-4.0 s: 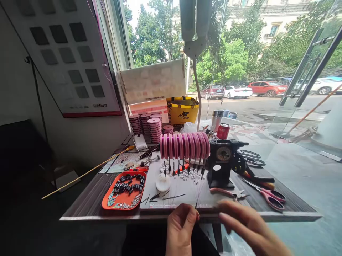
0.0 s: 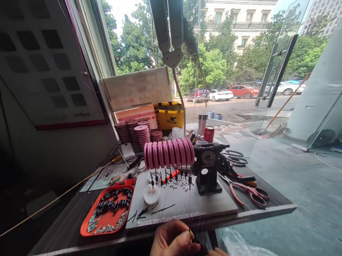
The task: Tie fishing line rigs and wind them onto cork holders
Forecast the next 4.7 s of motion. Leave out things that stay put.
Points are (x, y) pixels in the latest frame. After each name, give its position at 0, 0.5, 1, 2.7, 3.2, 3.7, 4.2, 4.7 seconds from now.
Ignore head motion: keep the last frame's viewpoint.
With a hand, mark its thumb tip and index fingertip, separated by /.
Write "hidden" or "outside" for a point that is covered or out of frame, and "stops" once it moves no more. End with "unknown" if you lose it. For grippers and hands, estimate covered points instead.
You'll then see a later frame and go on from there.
fishing line rig with small metal swivel: hidden hidden (156, 206) (175, 220) (178, 220) (177, 223) (171, 216) (172, 210)

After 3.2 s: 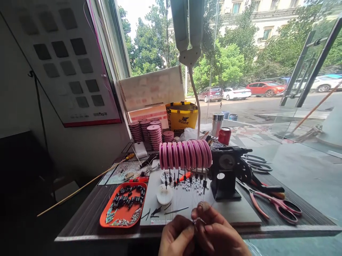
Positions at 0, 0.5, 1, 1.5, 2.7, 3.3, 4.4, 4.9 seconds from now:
fishing line rig with small metal swivel: (194, 222) (194, 225) (187, 217) (188, 212) (204, 224) (198, 223) (197, 212) (200, 219)
right hand: (205, 229)/(197, 212) (204, 234)/(194, 235) (181, 209)/(188, 219) (186, 195)/(190, 208) (209, 249)/(203, 248) (202, 229)/(206, 243) (203, 206)/(198, 204) (206, 243)/(201, 245)

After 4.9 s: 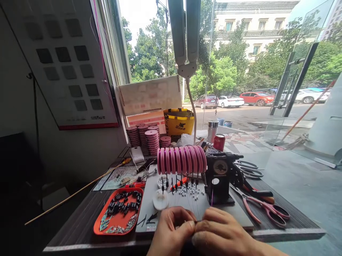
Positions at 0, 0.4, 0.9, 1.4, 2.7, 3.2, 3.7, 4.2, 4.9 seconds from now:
fishing line rig with small metal swivel: (196, 223) (190, 218) (193, 215) (196, 222) (197, 229) (190, 215) (198, 228) (189, 222) (193, 229)
left hand: (196, 223)/(194, 229) (194, 216)/(190, 228) (186, 217)/(193, 225) (195, 225)/(192, 227) (194, 232)/(192, 232) (188, 228)/(197, 231) (190, 234)/(192, 232) (182, 227)/(193, 229) (187, 234)/(186, 233)
right hand: (201, 244)/(197, 248) (190, 214)/(198, 228) (189, 200)/(194, 210) (202, 234)/(203, 243) (203, 251)/(200, 255) (187, 205)/(188, 209) (205, 250)/(199, 254) (184, 206)/(189, 213) (202, 251)/(192, 251)

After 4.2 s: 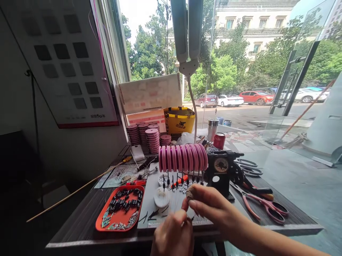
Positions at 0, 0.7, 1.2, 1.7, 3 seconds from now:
fishing line rig with small metal swivel: (191, 218) (195, 225) (186, 216) (188, 222) (193, 228)
left hand: (184, 223)/(195, 225) (188, 230)/(188, 229) (186, 218)/(189, 228) (186, 229)/(186, 224) (190, 233)/(189, 229)
right hand: (187, 202)/(191, 209) (204, 246)/(194, 246) (185, 217)/(192, 229) (193, 236)/(187, 235) (197, 253)/outside

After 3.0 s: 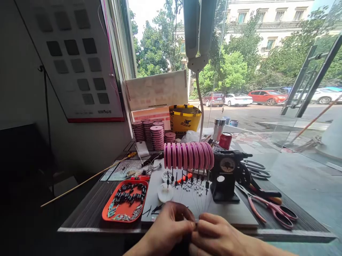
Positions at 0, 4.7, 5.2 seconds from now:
fishing line rig with small metal swivel: (196, 224) (212, 240) (206, 239)
right hand: (201, 248)/(197, 251) (213, 242)/(212, 245) (218, 243)/(223, 252)

